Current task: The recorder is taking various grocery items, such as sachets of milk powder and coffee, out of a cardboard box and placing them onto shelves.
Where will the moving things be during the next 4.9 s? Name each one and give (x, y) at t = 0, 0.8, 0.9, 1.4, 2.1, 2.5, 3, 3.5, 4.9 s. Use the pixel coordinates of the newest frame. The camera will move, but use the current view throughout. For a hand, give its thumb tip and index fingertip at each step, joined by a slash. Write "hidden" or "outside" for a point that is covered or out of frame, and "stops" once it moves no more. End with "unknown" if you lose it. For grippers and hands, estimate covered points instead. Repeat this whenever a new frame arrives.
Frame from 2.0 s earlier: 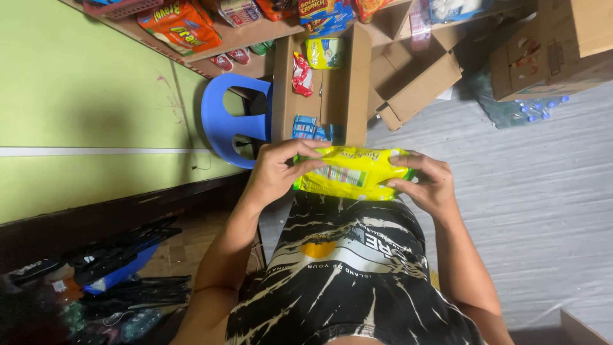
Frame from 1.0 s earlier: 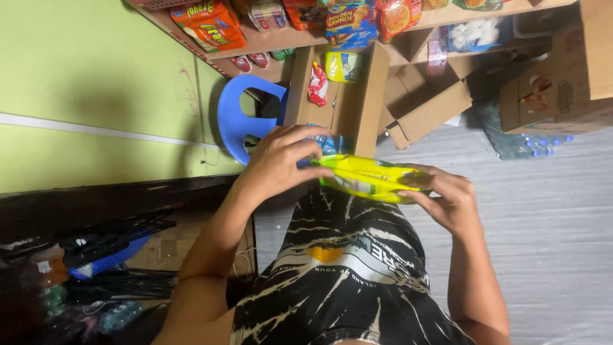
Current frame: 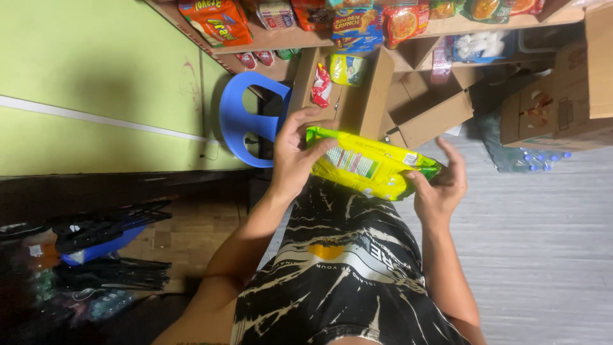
yellow-green Birch Tree milk powder pouch: (369, 165) (368, 164) (365, 167) (365, 173) (378, 136) (342, 147) (351, 151) (377, 180) (355, 178)
left hand: (336, 143)/(327, 121) (332, 136)/(337, 135) (330, 134)/(335, 134) (350, 164)/(353, 145) (340, 144)/(333, 123) (337, 149)/(344, 139) (328, 159)/(340, 137) (350, 182)/(364, 154) (355, 178)/(348, 161)
right hand: (408, 168)/(430, 150) (416, 159)/(407, 154) (407, 163)/(403, 151) (387, 180)/(387, 160) (382, 168)/(387, 148) (339, 211)/(343, 170) (380, 177)/(392, 148) (395, 196)/(392, 169) (365, 198)/(366, 163)

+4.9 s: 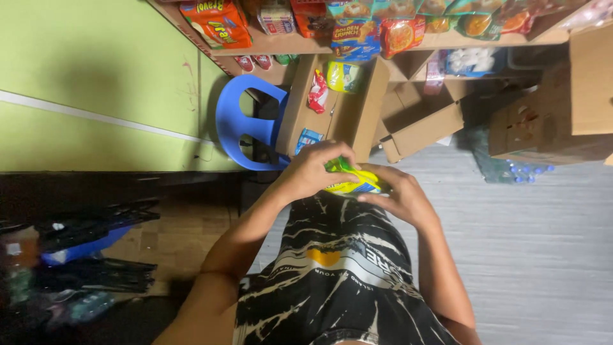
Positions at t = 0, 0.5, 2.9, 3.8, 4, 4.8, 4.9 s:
yellow-green Birch Tree milk powder pouch: (352, 179) (320, 147) hidden hidden hidden hidden hidden
left hand: (353, 179)/(348, 162) (299, 160)/(261, 118) outside (316, 138)/(315, 137) (327, 147)/(327, 140) (344, 156)/(341, 151) (344, 150)/(341, 144)
right hand: (361, 200)/(364, 166) (343, 157)/(342, 146) (358, 92)/(360, 82) (345, 141)/(346, 152) (351, 141)/(351, 145) (350, 156)/(350, 155) (349, 155)/(349, 154)

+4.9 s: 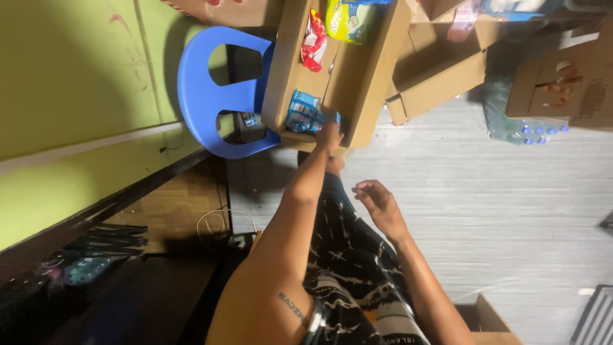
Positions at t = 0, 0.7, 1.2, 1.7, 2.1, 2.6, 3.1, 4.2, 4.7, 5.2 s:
small blue milk powder sachet: (331, 120) (320, 172) (299, 190) (161, 36) outside outside hidden hidden hidden hidden
blue Bear Brand twin sachet strip: (317, 119) hidden hidden hidden hidden hidden hidden (341, 116) (335, 119) (332, 117)
left hand: (343, 136)/(338, 127) (308, 183)/(309, 173) (285, 231)/(263, 210) (144, 104)/(53, 55) outside outside (228, 72)/(178, 2) (340, 126)/(340, 118) (339, 132)/(335, 119) (330, 126)/(331, 117)
right hand: (358, 193)/(358, 188) (317, 209)/(321, 172) (307, 214)/(308, 197) (327, 203)/(337, 160) (332, 201)/(339, 160) (330, 196)/(331, 165) (353, 185)/(352, 166) (383, 164)/(386, 154) (379, 175)/(379, 168) (378, 177)/(377, 169)

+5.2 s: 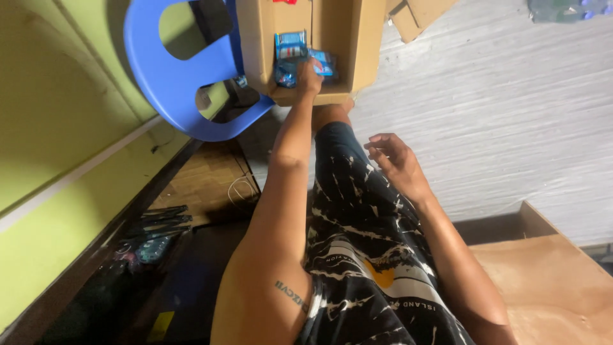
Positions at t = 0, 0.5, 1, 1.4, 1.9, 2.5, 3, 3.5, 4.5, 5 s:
blue Bear Brand twin sachet strip: (321, 65) (317, 87) (302, 190) (260, 292) outside outside outside hidden hidden hidden
left hand: (321, 76)/(319, 66) (313, 91)/(309, 83) (283, 143)/(301, 131) (253, 204)/(199, 153) (226, 294)/(235, 201) (274, 311)/(228, 228) outside unknown
right hand: (373, 152)/(372, 141) (362, 137)/(362, 125) (334, 178)/(332, 157) (309, 238)/(308, 210) (300, 302)/(296, 289) (322, 295)/(318, 287) (298, 247)/(289, 223) outside unknown

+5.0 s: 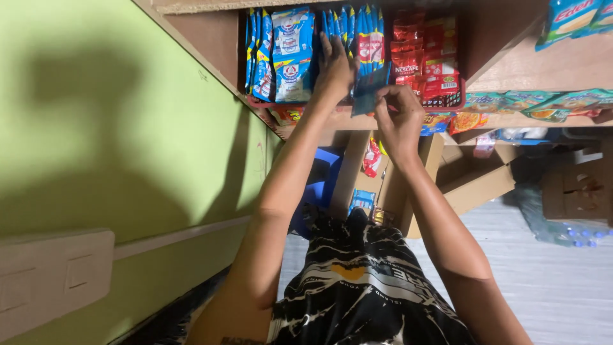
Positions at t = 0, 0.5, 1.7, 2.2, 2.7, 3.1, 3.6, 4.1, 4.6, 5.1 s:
small blue milk powder sachet: (370, 91) (359, 134) (308, 58) (309, 69) (300, 45) (276, 51) (305, 58) (302, 61) (310, 73) hidden
blue Bear Brand twin sachet strip: (329, 43) (317, 56) hidden hidden hidden hidden hidden hidden hidden hidden
left hand: (356, 58)/(332, 34) (360, 159)/(353, 125) (326, 74)/(309, 50) (315, 79)/(315, 61) (322, 62)/(313, 33) (298, 68)/(294, 47) (306, 79)/(303, 46) (307, 81)/(307, 49) (320, 91)/(312, 60) (366, 176)/(363, 161)
right hand: (380, 97)/(381, 95) (363, 141)/(364, 135) (349, 179)/(349, 166) (352, 180)/(351, 166) (357, 184)/(355, 171) (355, 185)/(353, 173) (354, 187)/(353, 175) (352, 189)/(350, 178) (358, 190)/(357, 179) (397, 206)/(397, 207)

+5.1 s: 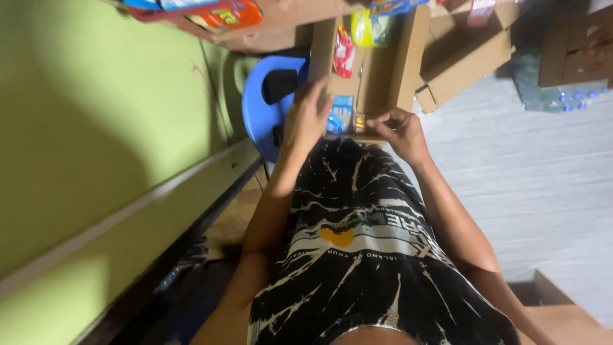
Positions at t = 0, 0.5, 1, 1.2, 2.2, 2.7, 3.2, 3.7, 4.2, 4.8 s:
small blue milk powder sachet: (335, 124) (335, 124) (336, 105) (337, 107) (339, 111) (343, 115) (380, 98) (353, 98) (331, 75) outside
left hand: (331, 94)/(325, 73) (342, 122)/(342, 116) (357, 112)/(344, 119) (355, 112)/(345, 118) (354, 118)/(343, 121) (344, 123)/(346, 118) (365, 107)/(366, 101) (334, 82)/(339, 86) (336, 77)/(321, 41) outside
right hand: (375, 122)/(374, 123) (400, 125)/(397, 120) (396, 127)/(395, 121) (395, 130)/(392, 124) (391, 132)/(389, 128) (388, 134)/(387, 129) (395, 97)/(392, 91) (377, 79)/(368, 88) (359, 45)/(358, 61) (347, 36)/(340, 27)

